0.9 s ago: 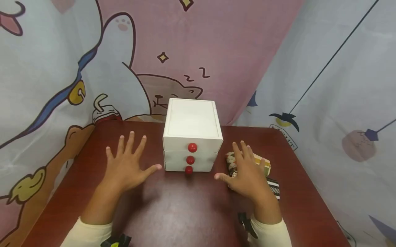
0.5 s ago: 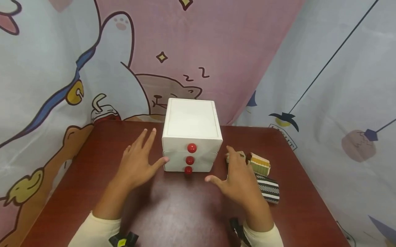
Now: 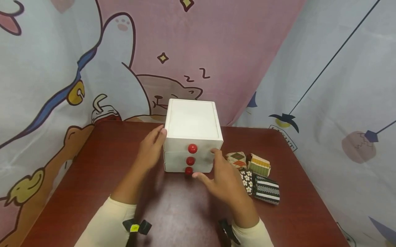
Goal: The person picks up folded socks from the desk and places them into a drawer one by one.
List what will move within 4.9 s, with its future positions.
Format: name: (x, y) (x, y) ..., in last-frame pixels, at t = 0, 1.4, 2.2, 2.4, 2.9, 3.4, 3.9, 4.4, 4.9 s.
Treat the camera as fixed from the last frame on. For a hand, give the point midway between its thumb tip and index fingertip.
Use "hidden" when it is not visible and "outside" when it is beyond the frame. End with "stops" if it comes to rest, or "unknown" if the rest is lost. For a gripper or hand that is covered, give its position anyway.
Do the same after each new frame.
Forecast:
white drawer with red knob: (193, 145) (193, 145) (193, 150) (193, 154) (193, 162) stops
right hand: (207, 162) (196, 149) (197, 158) (197, 163) (196, 173) (201, 176) (246, 170) (260, 166) (203, 176)

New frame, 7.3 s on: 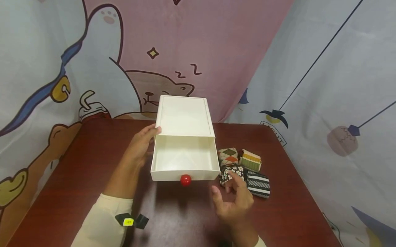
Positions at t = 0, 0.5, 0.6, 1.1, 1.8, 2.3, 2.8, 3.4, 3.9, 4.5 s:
black and white striped folded socks: (258, 184) (258, 184) (258, 184) (258, 184) (255, 184) (254, 185) (254, 186) (266, 183) (266, 167) (231, 139)
right hand: (227, 180) (259, 163) (261, 161) (262, 163) (261, 177) (259, 181) (259, 182) (271, 180) (274, 161) (243, 135)

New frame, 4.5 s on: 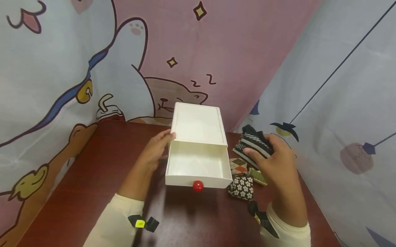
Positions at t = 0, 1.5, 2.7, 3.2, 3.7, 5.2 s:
black and white striped folded socks: (253, 147) (180, 162) (177, 164) (178, 164) (184, 165) (184, 165)
right hand: (257, 144) (184, 161) (179, 161) (179, 160) (214, 148) (248, 168)

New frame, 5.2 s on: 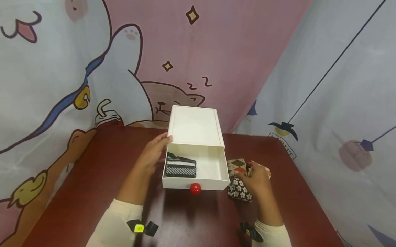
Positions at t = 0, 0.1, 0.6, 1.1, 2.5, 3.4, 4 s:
dark floral folded socks: (239, 189) (239, 189) (240, 191) (241, 192) (239, 192) (242, 191) (245, 179)
right hand: (246, 169) (247, 170) (247, 182) (248, 185) (245, 185) (247, 183) (251, 171)

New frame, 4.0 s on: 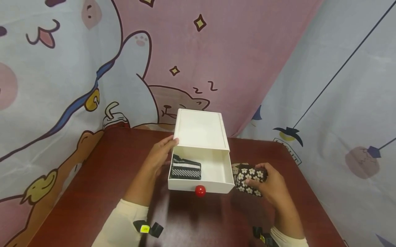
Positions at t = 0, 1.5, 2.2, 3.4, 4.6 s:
dark floral folded socks: (251, 180) (250, 151) (226, 154) (217, 168) (215, 170)
right hand: (255, 174) (256, 148) (231, 151) (221, 165) (226, 162)

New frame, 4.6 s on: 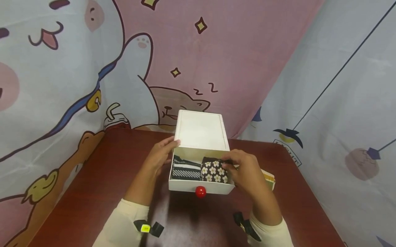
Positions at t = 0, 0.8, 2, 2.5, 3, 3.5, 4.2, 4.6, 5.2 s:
white drawer with red knob: (201, 178) (201, 178) (201, 178) (201, 178) (201, 178) (201, 178) (201, 176) (201, 173) (201, 163)
right hand: (226, 163) (220, 163) (208, 171) (204, 179) (203, 192) (204, 192) (203, 188) (202, 185) (202, 169)

